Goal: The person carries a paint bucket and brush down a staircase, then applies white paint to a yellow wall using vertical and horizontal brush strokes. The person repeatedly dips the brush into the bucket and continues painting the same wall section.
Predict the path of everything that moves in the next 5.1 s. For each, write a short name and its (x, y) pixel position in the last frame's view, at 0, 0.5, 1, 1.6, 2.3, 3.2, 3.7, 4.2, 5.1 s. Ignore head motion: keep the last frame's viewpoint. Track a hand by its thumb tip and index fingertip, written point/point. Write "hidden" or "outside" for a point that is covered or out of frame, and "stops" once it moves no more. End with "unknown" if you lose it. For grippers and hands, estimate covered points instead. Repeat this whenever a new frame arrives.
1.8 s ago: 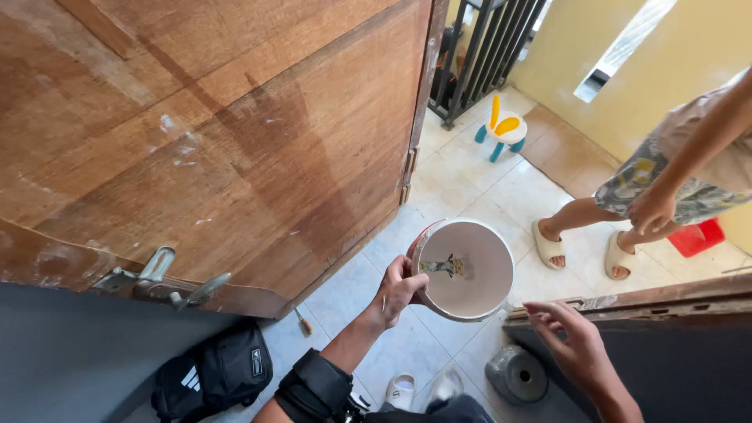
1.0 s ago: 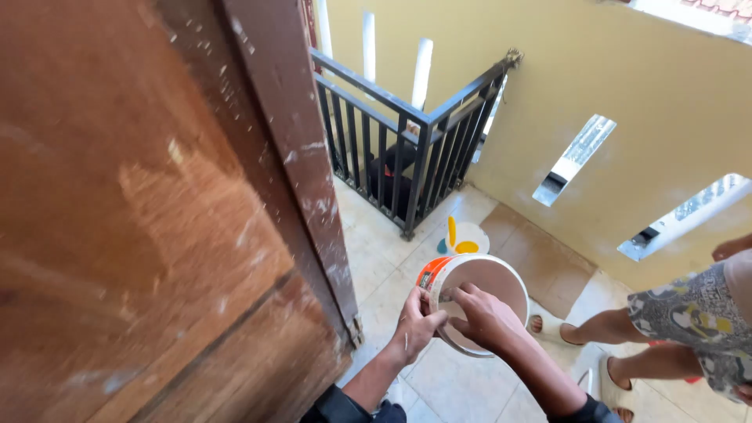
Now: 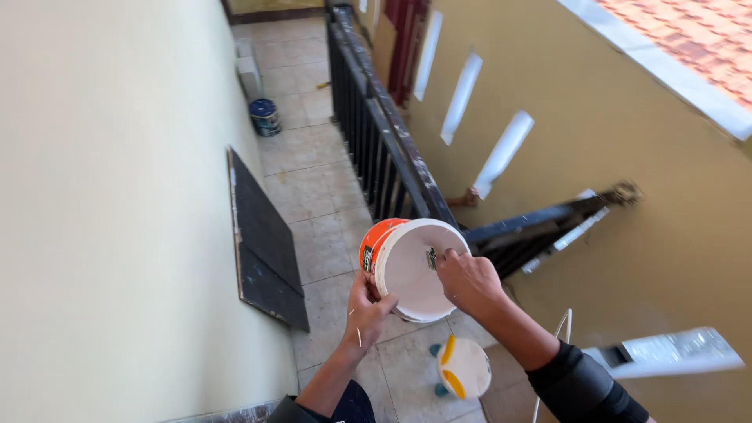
orange and white paint bucket: (415, 268) (378, 159) (348, 116) (325, 75) (311, 51) (304, 44) (304, 46) (305, 46) (299, 29)
green-handled paintbrush: (436, 258) (403, 156) (391, 117) (365, 72) (348, 52) (342, 41) (342, 45) (342, 41) (345, 33)
left hand: (397, 293)/(383, 280) (376, 187)/(361, 181) (357, 138)/(342, 136) (328, 97)/(314, 95) (311, 74)/(300, 71) (310, 67)/(297, 66) (310, 68)/(298, 68) (311, 69)/(298, 69) (306, 55)/(293, 52)
right hand: (453, 276)/(449, 265) (420, 156)/(414, 152) (405, 116)/(404, 116) (380, 75)/(378, 74) (365, 58)/(362, 55) (358, 43)/(356, 41) (360, 47)/(359, 44) (359, 43)/(355, 40) (361, 37)/(362, 32)

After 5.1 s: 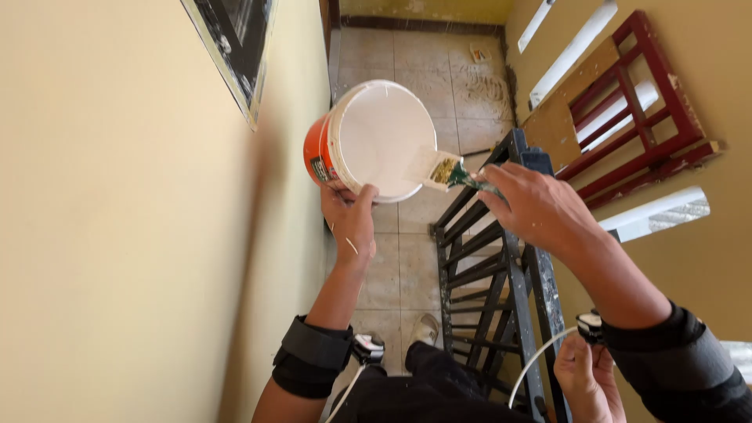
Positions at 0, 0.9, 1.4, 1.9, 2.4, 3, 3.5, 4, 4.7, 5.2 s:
orange and white paint bucket: (372, 142) (381, 126) (389, 93) (397, 66) (386, 28) outside outside outside outside outside
green-handled paintbrush: (452, 174) (466, 161) (468, 125) (477, 89) (466, 15) outside outside outside outside outside
left hand: (373, 189)/(352, 178) (379, 169)/(360, 163) (382, 135)/(363, 131) (392, 103)/(373, 99) (384, 60)/(368, 57) (406, 16)/(393, 13) outside outside outside outside
right hand: (482, 195)/(484, 177) (496, 181)/(497, 164) (497, 145)/(500, 130) (502, 105)/(502, 93) (489, 27)/(490, 23) outside/(479, 14) outside (505, 5)/(503, 15) outside outside

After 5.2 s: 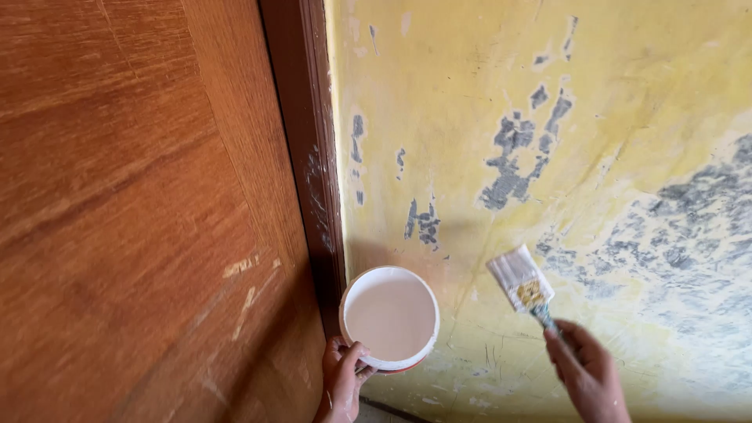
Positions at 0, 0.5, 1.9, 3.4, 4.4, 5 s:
orange and white paint bucket: (389, 320) (399, 289) (406, 279) (414, 283) stops
green-handled paintbrush: (532, 297) (587, 148) (506, 224) (522, 185) (571, 116) (513, 201)
left hand: (364, 349)/(355, 342) (373, 315)/(367, 308) (378, 298)/(374, 291) (387, 294)/(382, 289) stops
right hand: (551, 341)/(546, 331) (591, 192)/(616, 169) (524, 247)/(529, 233) (538, 234)/(542, 193) (610, 133)/(626, 155) (542, 216)/(547, 227)

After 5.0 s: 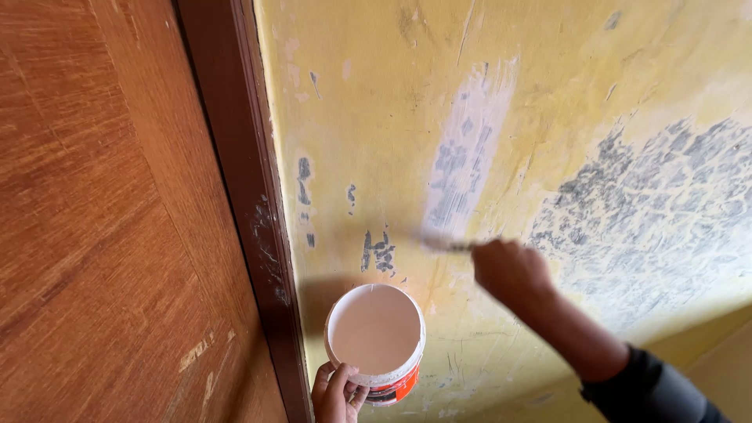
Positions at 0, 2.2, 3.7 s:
orange and white paint bucket: (375, 342) (386, 358) (373, 341)
green-handled paintbrush: (452, 246) (471, 255) (494, 201)
left hand: (351, 366)/(344, 362) (360, 388)/(366, 375) (357, 368)/(350, 353)
right hand: (481, 255)/(487, 263) (503, 262)/(499, 261) (533, 215)/(554, 228)

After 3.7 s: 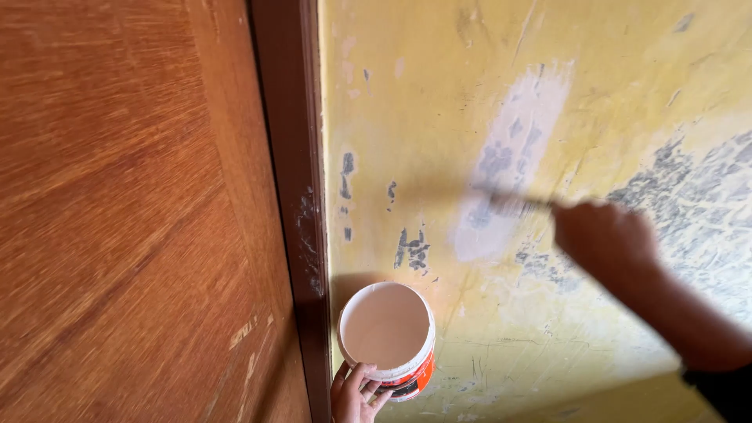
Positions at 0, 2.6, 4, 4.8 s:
orange and white paint bucket: (387, 340) (313, 352) (314, 342) (308, 338)
green-handled paintbrush: (517, 201) hidden (304, 337) (352, 351)
left hand: (370, 366)/(364, 349) (298, 396)/(263, 383) (306, 404)/(270, 364) (308, 397)/(269, 365)

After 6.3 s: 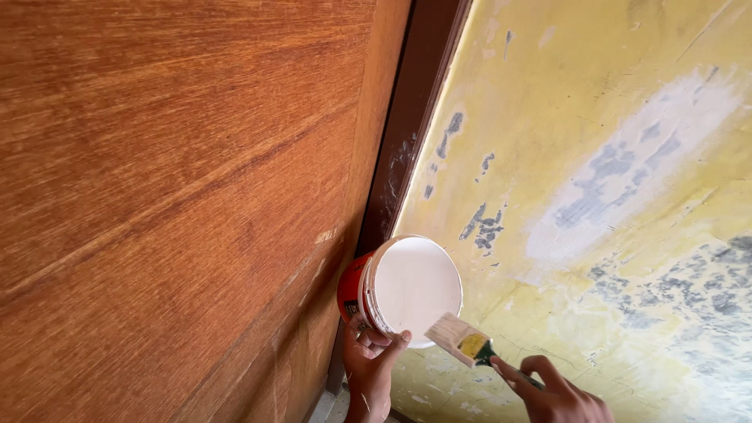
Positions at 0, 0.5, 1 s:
green-handled paintbrush: (477, 348) (493, 363) (538, 336)
left hand: (407, 336)/(374, 311) (404, 331)/(373, 310) (404, 314)/(383, 292)
right hand: (527, 387)/(494, 357) (540, 402)/(518, 375) (558, 375)/(563, 355)

